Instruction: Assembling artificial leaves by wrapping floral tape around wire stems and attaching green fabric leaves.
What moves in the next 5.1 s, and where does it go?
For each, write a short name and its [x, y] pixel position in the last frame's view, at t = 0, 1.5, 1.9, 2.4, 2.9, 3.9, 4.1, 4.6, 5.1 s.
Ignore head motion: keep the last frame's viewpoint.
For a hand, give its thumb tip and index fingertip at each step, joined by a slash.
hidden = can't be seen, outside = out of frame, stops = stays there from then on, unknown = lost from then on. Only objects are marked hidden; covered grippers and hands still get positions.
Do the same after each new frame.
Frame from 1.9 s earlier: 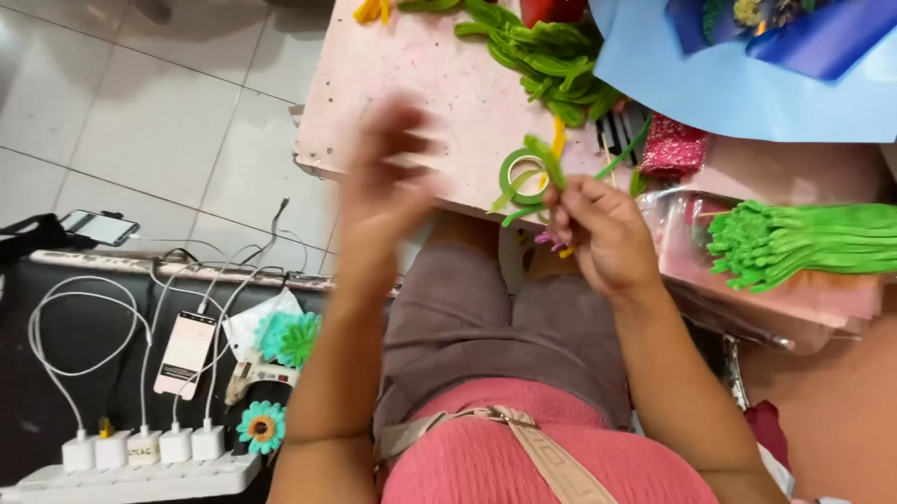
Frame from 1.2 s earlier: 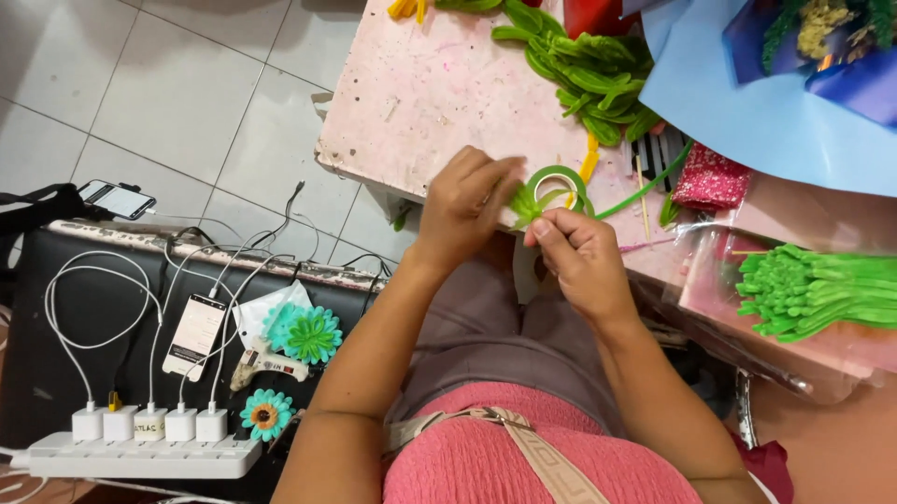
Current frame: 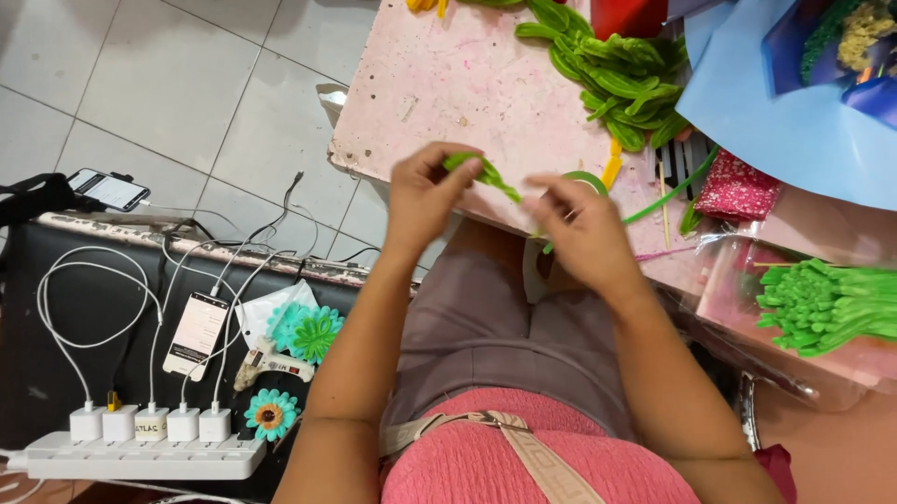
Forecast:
green fuzzy leaf: [476, 169] [462, 126] [462, 126] [462, 126] [462, 126] [476, 118] [493, 118] [510, 119] [525, 139]
green fuzzy leaf: hidden [566, 176] [561, 181] [574, 189] [551, 201] [521, 114] [530, 116] [536, 124] [550, 142]
left hand: [482, 168]/[481, 156] [598, 182]/[597, 181] [581, 178]/[581, 173] [508, 156]/[507, 132] [532, 205]/[538, 177] [482, 156]/[483, 152] [495, 160]/[492, 154] [514, 161]/[509, 155] [518, 178]/[512, 169]
right hand: [535, 197]/[530, 186] [592, 204]/[575, 201] [582, 206]/[567, 203] [598, 217]/[585, 212] [582, 221]/[579, 211] [503, 156]/[510, 155] [512, 160]/[519, 162] [515, 173]/[517, 167] [523, 187]/[524, 184]

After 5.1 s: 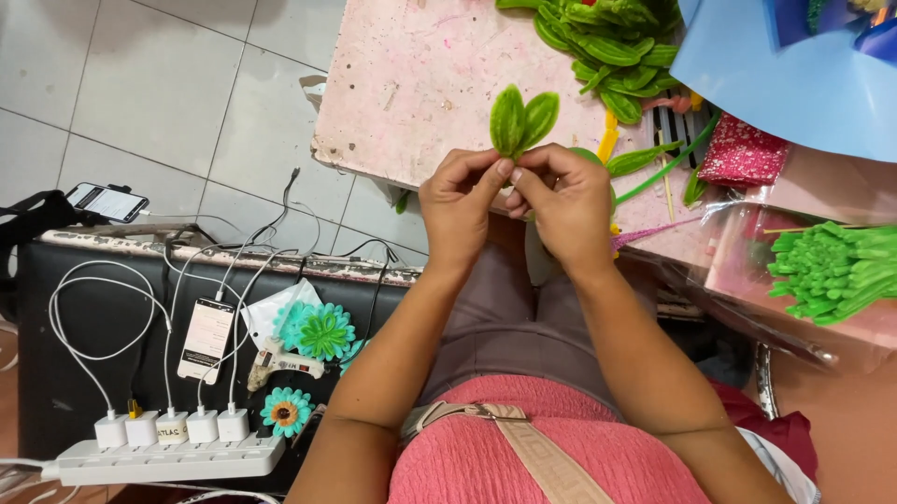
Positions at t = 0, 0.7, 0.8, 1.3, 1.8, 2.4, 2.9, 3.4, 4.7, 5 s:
green fuzzy leaf: [506, 120] [498, 134] [492, 142] [525, 139] [523, 155] [546, 179] [529, 165] [542, 164] [502, 166] [455, 160]
green fuzzy leaf: [538, 119] [585, 137] [586, 140] [573, 147] [571, 156] [597, 186] [599, 176] [596, 174] [546, 165] [498, 150]
left hand: [507, 160]/[500, 152] [509, 173]/[504, 164] [514, 172]/[506, 165] [538, 175]/[530, 167] [540, 190]/[545, 190] [560, 213]/[541, 225] [556, 201]/[549, 212] [562, 200]/[552, 218] [522, 196]/[519, 209] [485, 179]/[492, 184]
right hand: [513, 170]/[513, 166] [557, 154]/[564, 153] [558, 152]/[565, 158] [552, 162]/[562, 164] [549, 173]/[557, 165] [545, 208]/[561, 196] [565, 185]/[566, 175] [600, 179]/[599, 147] [599, 163]/[602, 148] [551, 210]/[541, 194]

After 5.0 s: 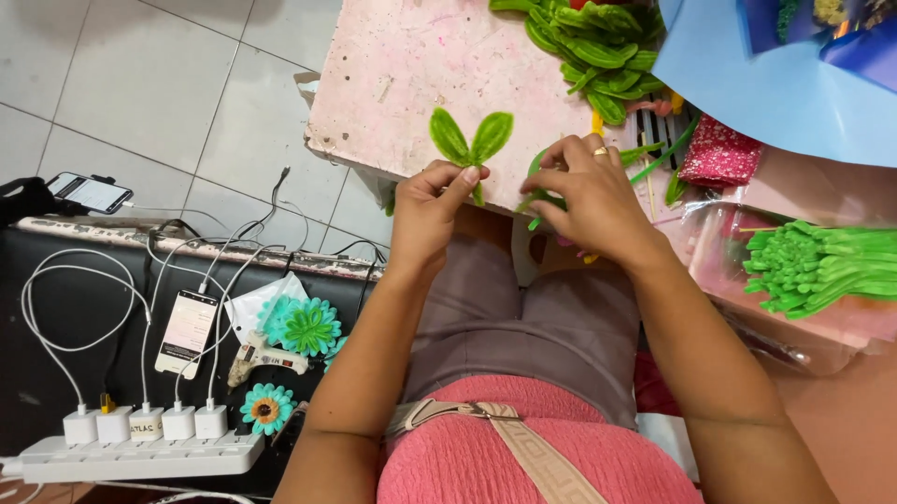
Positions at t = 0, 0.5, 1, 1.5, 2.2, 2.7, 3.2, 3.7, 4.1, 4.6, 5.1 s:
green fuzzy leaf: [448, 137] [532, 127] [566, 138] [569, 134] [612, 174] [584, 153] [604, 156] [618, 145] [647, 151] [613, 137] [611, 125]
green fuzzy leaf: [491, 137] [575, 137] [595, 152] [604, 155] [644, 209] [631, 146] [651, 157] [634, 132] [675, 181] [652, 141] [638, 147]
left hand: [477, 165]/[483, 171] [550, 168]/[547, 170] [557, 185]/[557, 177] [562, 176]/[561, 171] [603, 227]/[595, 229] [587, 208]/[585, 206] [594, 208]/[602, 218] [603, 200]/[591, 177] [604, 208]/[610, 216] [602, 197]/[599, 190] [602, 181]/[588, 169]
right hand: [540, 201]/[531, 185] [552, 177]/[560, 164] [557, 185]/[567, 173] [564, 185]/[571, 168] [582, 227]/[593, 226] [584, 198]/[607, 197] [605, 208]/[617, 190] [603, 186]/[615, 189] [610, 209]/[620, 189] [612, 189]/[622, 190] [591, 173]/[602, 185]

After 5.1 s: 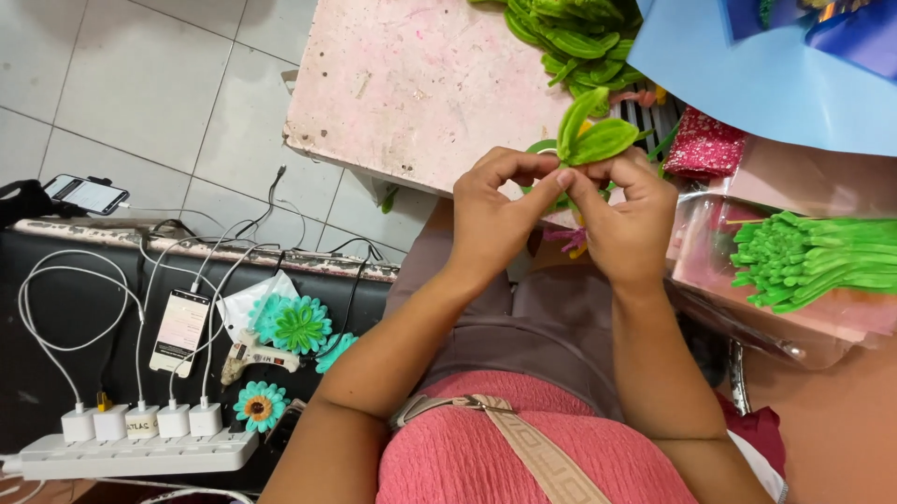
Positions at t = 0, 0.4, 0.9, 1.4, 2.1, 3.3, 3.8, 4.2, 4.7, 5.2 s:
green fuzzy leaf: [577, 120] [533, 140] [567, 121] [533, 147] [551, 114] [513, 106] [510, 119] [520, 121] [498, 131] [482, 125]
green fuzzy leaf: [605, 141] [571, 143] [587, 146] [572, 141] [546, 134] [539, 110] [543, 96] [519, 81] [533, 102] [495, 84]
green floral tape roll: [548, 165] [543, 175] [537, 186] [537, 191] [536, 196] [529, 194] [529, 198] [530, 197] [524, 195] [541, 180]
left hand: [571, 177]/[557, 165] [561, 182]/[555, 174] [563, 181]/[564, 166] [552, 179]/[559, 189] [546, 174]/[552, 173] [543, 167]/[544, 166] [546, 165]/[544, 170] [549, 168]/[553, 163] [529, 161]/[526, 164] [516, 165]/[509, 176]
right hand: [560, 169]/[572, 182] [563, 186]/[562, 191] [563, 188]/[565, 188] [552, 200]/[548, 201] [550, 185]/[550, 190] [546, 180]/[542, 194] [550, 181]/[549, 191] [547, 174]/[545, 182] [537, 164]/[539, 160] [545, 144]/[540, 151]

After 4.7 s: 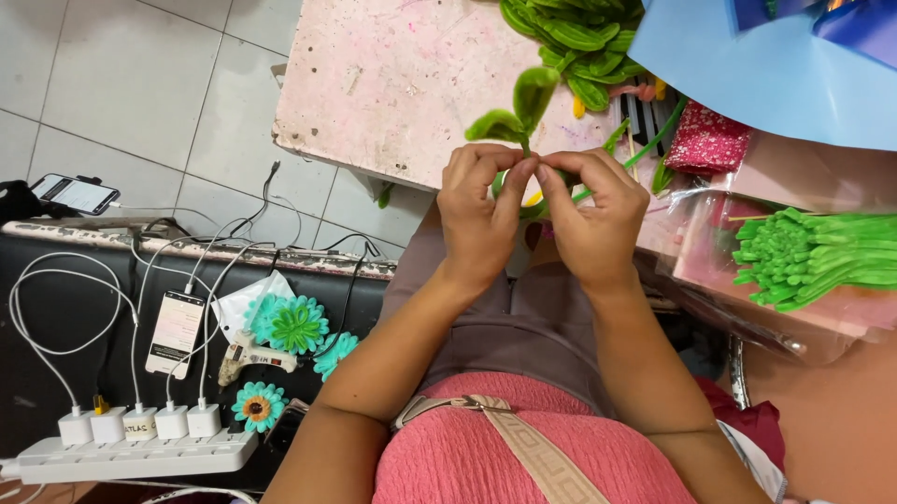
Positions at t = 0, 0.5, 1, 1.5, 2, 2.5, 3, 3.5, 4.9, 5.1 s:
green fuzzy leaf: [498, 127] [481, 120] [497, 110] [517, 104] [524, 154] [526, 232] [490, 175] [474, 175] [430, 143] [431, 146]
green fuzzy leaf: [534, 97] [495, 78] [539, 101] [553, 109] [598, 155] [580, 213] [540, 162] [516, 152] [451, 144] [453, 148]
green floral tape roll: [524, 193] [542, 176] [535, 183] stops
left hand: [530, 159]/[526, 161] [516, 163]/[509, 174] [516, 173]/[519, 181] [520, 166]/[533, 181] [558, 159]/[548, 167] [554, 216]/[547, 189] [499, 207]/[497, 177] [506, 200]/[504, 187] [463, 174]/[460, 170] [464, 179]/[460, 177]
right hand: [538, 162]/[540, 158] [547, 140]/[541, 147] [567, 109]/[547, 69] [537, 152]/[538, 143] [558, 192]/[557, 179] [557, 244]/[556, 248] [518, 203]/[522, 199] [516, 228]/[523, 196] [854, 84]/[865, 73] [864, 120]/[879, 102]

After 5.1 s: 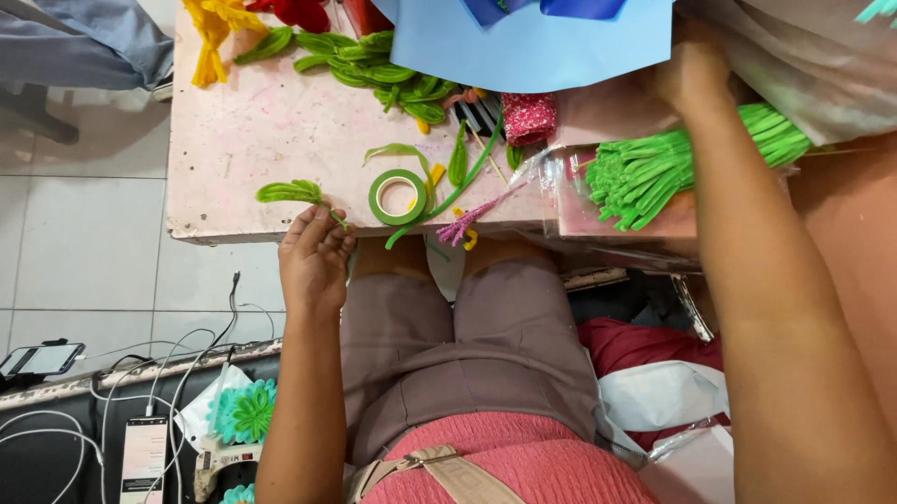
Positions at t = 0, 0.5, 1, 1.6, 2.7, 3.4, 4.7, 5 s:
green fuzzy leaf: [285, 192] [267, 163] [264, 151] [276, 150] [337, 163] [267, 124] [251, 73] [289, 73]
green fuzzy leaf: [306, 188] [285, 162] [277, 157] [296, 155] [373, 141] [294, 125] [311, 61] [350, 80]
thin green stem wire: hidden [707, 186] hidden hidden [707, 122] [707, 122] hidden hidden
long wooden skewer: hidden hidden hidden hidden [580, 267] [414, 248] [350, 233] [355, 243]
left hand: [326, 210]/[324, 211] [309, 189]/[305, 187] [298, 181]/[292, 180] [310, 192]/[305, 180] [381, 199]/[381, 182] [314, 168]/[320, 158] [291, 135]/[302, 117] [319, 139]/[329, 120]
right hand: [646, 58]/[654, 42] [781, 279]/[763, 273] unknown

